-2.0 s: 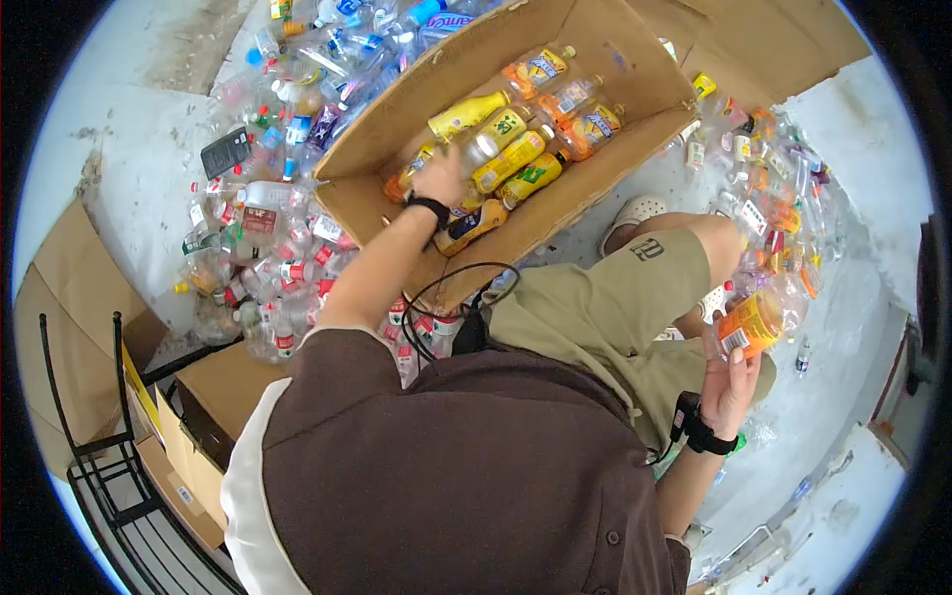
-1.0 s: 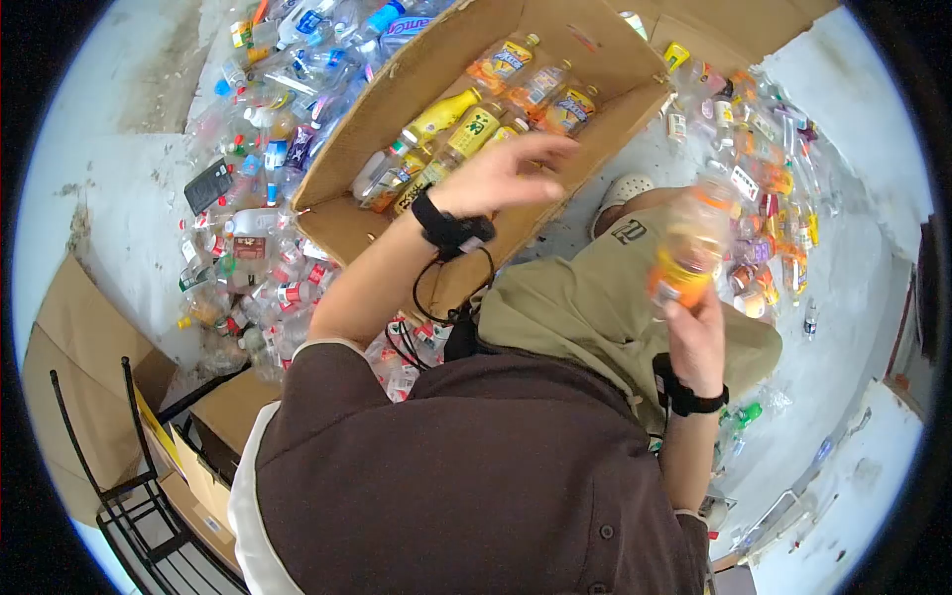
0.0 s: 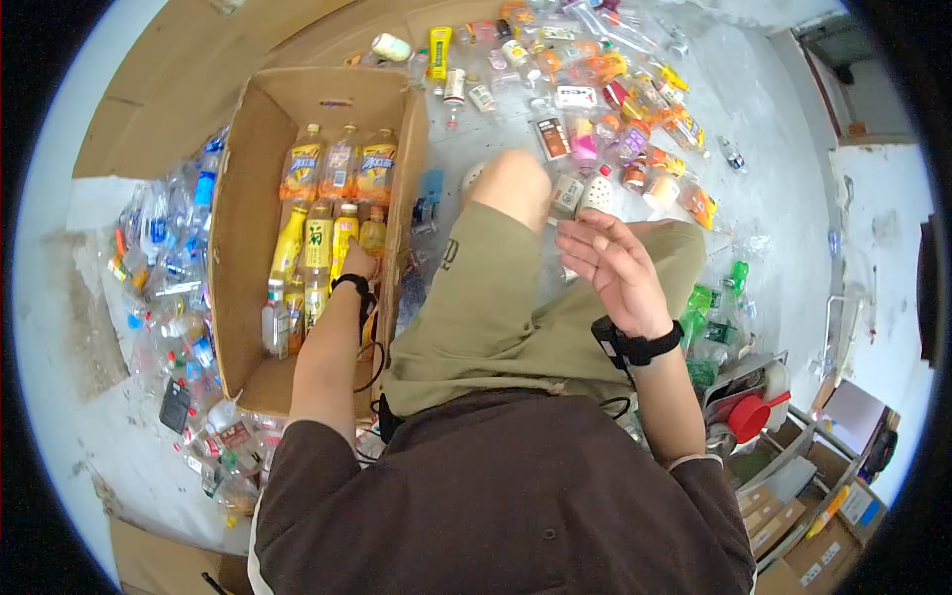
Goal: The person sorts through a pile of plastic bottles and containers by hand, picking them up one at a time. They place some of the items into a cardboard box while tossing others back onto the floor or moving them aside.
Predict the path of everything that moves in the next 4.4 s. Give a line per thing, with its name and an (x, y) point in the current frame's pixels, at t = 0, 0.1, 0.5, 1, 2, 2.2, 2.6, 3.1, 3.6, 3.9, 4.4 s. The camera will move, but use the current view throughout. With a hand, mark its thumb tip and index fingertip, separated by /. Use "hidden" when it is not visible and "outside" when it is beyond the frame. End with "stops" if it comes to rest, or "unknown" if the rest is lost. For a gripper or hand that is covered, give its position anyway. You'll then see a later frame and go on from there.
clear bottle with brown label and white cap: (550, 134) (550, 134) (550, 134) (561, 137) (683, 88) (679, 90) (675, 89) (655, 114) (657, 214) (548, 253) (289, 221)
large bottle with purple and orange label: (629, 144) (629, 144) (629, 144) (629, 144) (629, 144) (622, 147) (634, 127) (270, 122) (331, 245) stops
left hand: (374, 257)/(349, 236) (367, 245)/(349, 226) (430, 113)/(431, 80) (550, 134)/(568, 127) (626, 129)/(615, 117) (618, 176)/(598, 164) (603, 131)/(595, 133) (254, 200)/(241, 197) (333, 291)/(313, 285) (349, 280)/(325, 256) (304, 256)/(277, 245)
right hand: (603, 237)/(586, 213) (627, 209)/(609, 189) (685, 107)/(673, 99) (620, 86)/(609, 85) (695, 84)/(682, 88) (690, 84)/(681, 91) (684, 88)/(679, 89) (686, 105)/(659, 101) (702, 206)/(667, 179) (591, 244)/(576, 209) (519, 266)/(507, 209)

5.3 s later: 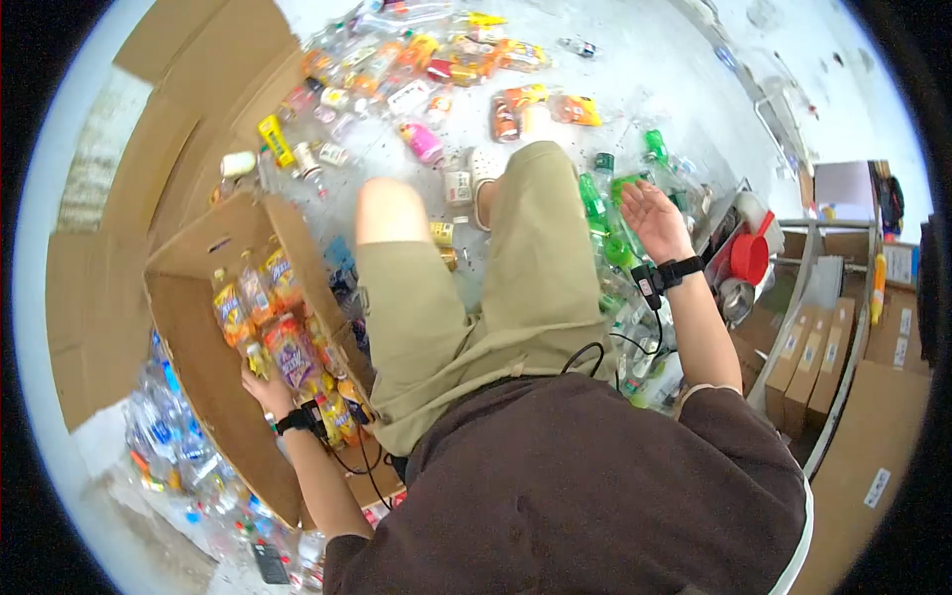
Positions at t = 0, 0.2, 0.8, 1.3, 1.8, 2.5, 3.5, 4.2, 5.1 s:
clear bottle with brown label and white cap: (259, 366) hidden hidden hidden hidden hidden (265, 412) (265, 412) hidden
bottle with pink label: (419, 141) (419, 141) (419, 141) (415, 142) (369, 80) (279, 413) (359, 424) stops
tall clear bottle with peach label: (535, 123) (535, 123) (535, 123) (531, 125) (539, 134) (602, 102) (296, 426) (308, 427) (340, 448)
left hand: (267, 365)/(242, 361) (271, 294)/(252, 274) (431, 137)/(420, 130) (433, 149)/(421, 161) (386, 105)/(367, 110) (308, 428)/(286, 437) (303, 434)/(253, 397) (343, 442)/(307, 445) (274, 363)/(253, 346)
right hand: (647, 190)/(636, 181) (626, 188)/(620, 186) (532, 179)/(549, 180) (526, 174)/(530, 181) (573, 199)/(556, 208) (646, 190)/(616, 192) (358, 376)/(363, 341) (409, 260)/(391, 252) (457, 239)/(432, 238)

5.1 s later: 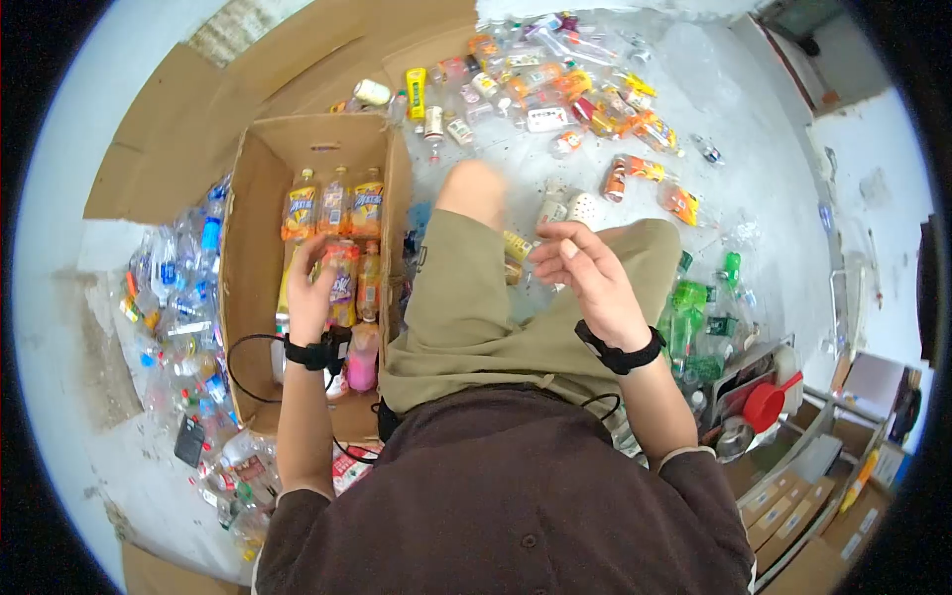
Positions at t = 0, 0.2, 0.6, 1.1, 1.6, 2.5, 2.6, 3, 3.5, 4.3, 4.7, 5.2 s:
small bottle with red and gold label: (507, 271) (507, 271) (507, 271) (507, 271) (507, 271) (507, 271) (507, 271) (507, 271) (516, 271) (639, 149) (640, 156) (660, 145)
small pale yellow bottle: (516, 245) (516, 245) (516, 245) (516, 245) (516, 245) (516, 245) (516, 245) (524, 237) (519, 230) (570, 163) (594, 131) (635, 132)
left hand: (334, 267)/(322, 241) (496, 168)/(519, 104) (692, 67)/(706, 63) outside outside (572, 172)/(580, 170) (560, 166)/(565, 168) (521, 250)/(514, 241) (513, 271)/(519, 260) (535, 223)/(535, 207) (603, 143)/(597, 126) (595, 139)/(586, 130)
right hand: (567, 244)/(544, 234) (574, 268)/(556, 237) (515, 327)/(498, 285) (441, 326)/(428, 317) (451, 390)/(426, 348) (661, 238)/(652, 225) (659, 210)/(651, 198) (655, 145)/(650, 140) (660, 132)/(651, 129) (647, 128)/(648, 127) (645, 129)/(649, 133) (655, 132)/(663, 128)

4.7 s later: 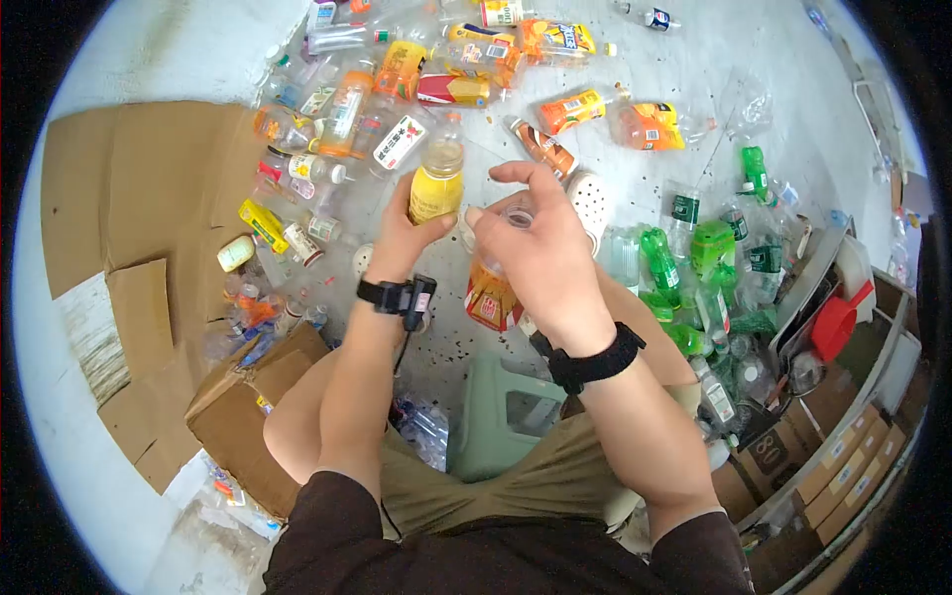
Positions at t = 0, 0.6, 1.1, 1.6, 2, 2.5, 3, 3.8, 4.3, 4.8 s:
small bottle with red and gold label: (497, 286) (527, 246) (515, 247) (516, 280) (591, 266) (549, 247) (428, 408) outside outside outside
small pale yellow bottle: (437, 178) (452, 233) (443, 260) (402, 292) (470, 301) (439, 252) (406, 202) (350, 421) (442, 463) (470, 437)
small clear bottle with orange label: (445, 151) (445, 151) (457, 140) (473, 188) (580, 159) hidden hidden hidden (325, 559) (320, 429)
brown Nescafe bottle: (543, 149) (543, 149) (543, 149) (543, 149) (543, 149) (482, 157) (221, 528) (303, 546) (338, 549) (338, 549)
left hand: (450, 219)/(431, 177) (452, 176)/(438, 153) (461, 179)/(447, 143) (457, 227)/(484, 154) (503, 160)/(524, 125) (451, 192)/(445, 177) (254, 538)/(240, 525) (335, 523)/(316, 520) (345, 555)/(307, 544) (335, 428)/(314, 421)
right hand: (475, 220)/(497, 191) (488, 245)/(511, 188) (494, 251)/(508, 199) (477, 297)/(473, 229) (555, 271)/(564, 206) (503, 258)/(513, 195) (391, 313)/(394, 259) outside/(309, 562) outside outside

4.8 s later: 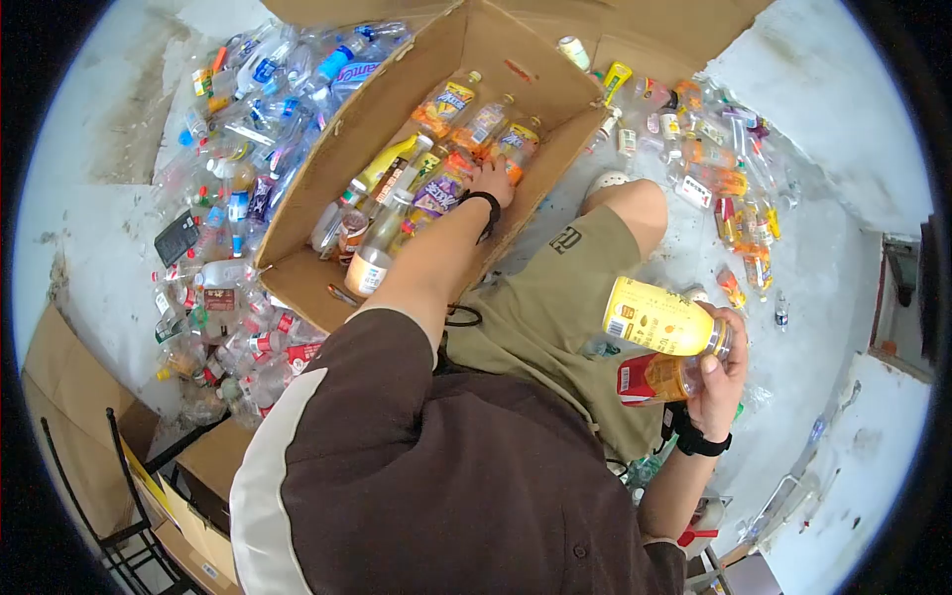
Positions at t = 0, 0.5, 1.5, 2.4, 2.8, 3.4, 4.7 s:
small bottle with red and gold label: (657, 378) (643, 355) (633, 329) (377, 165) stops
small pale yellow bottle: (663, 320) (625, 298) (407, 126) stops
clear bottle with white label and red neck ring: hidden hidden hidden hidden (703, 348) hidden (799, 296)
left hand: (511, 188)/(499, 161) (573, 287)/(605, 220) (597, 353)/(637, 285) (397, 177)/(389, 153) (637, 211)/(660, 193) (711, 283)/(717, 280) (778, 281)/(803, 261)
right hand: (709, 358)/(719, 310) (666, 333)/(684, 290) (698, 294)/(705, 265) (733, 336)/(724, 314) (759, 372)/(753, 352) (732, 424)/(731, 416) (817, 311)/(825, 307)

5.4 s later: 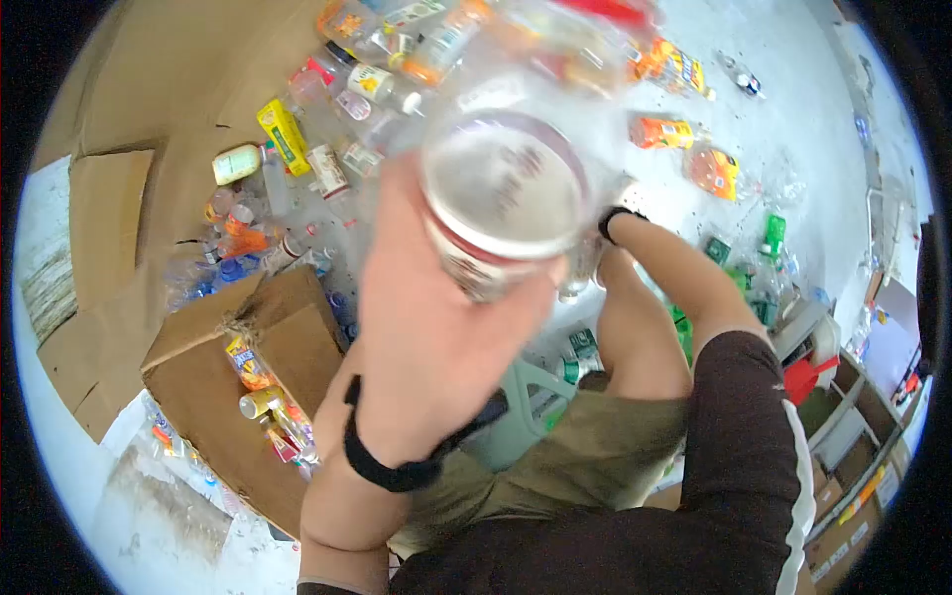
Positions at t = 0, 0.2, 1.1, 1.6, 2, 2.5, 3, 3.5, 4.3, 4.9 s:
clear bottle with white label and red neck ring: (521, 156) (625, 166) (241, 464) (348, 435) (336, 435) (331, 445) (344, 422) (354, 405) hidden hidden
clear bottle with cream label and white cap: (580, 265) (598, 291) (709, 498) (656, 558) (645, 549) (573, 565) (302, 531) (233, 362) (258, 377) (258, 377)
left hand: (546, 267)/(480, 154) (568, 255)/(507, 147) (274, 489)/(243, 475) (356, 473)/(328, 464) (349, 471)/(323, 466) (350, 487)/(325, 473) (306, 538)/(285, 529) (263, 378)/(250, 368) (357, 460)/(334, 437) (363, 454)/(345, 441)
right hand: (558, 241)/(576, 222) (568, 231)/(583, 216) (729, 509)/(722, 467) (688, 570)/(683, 527) (678, 572)/(669, 523) outside/(600, 552) outside/(507, 558) (651, 555)/(634, 526) (706, 515)/(701, 491) (702, 494)/(699, 479)

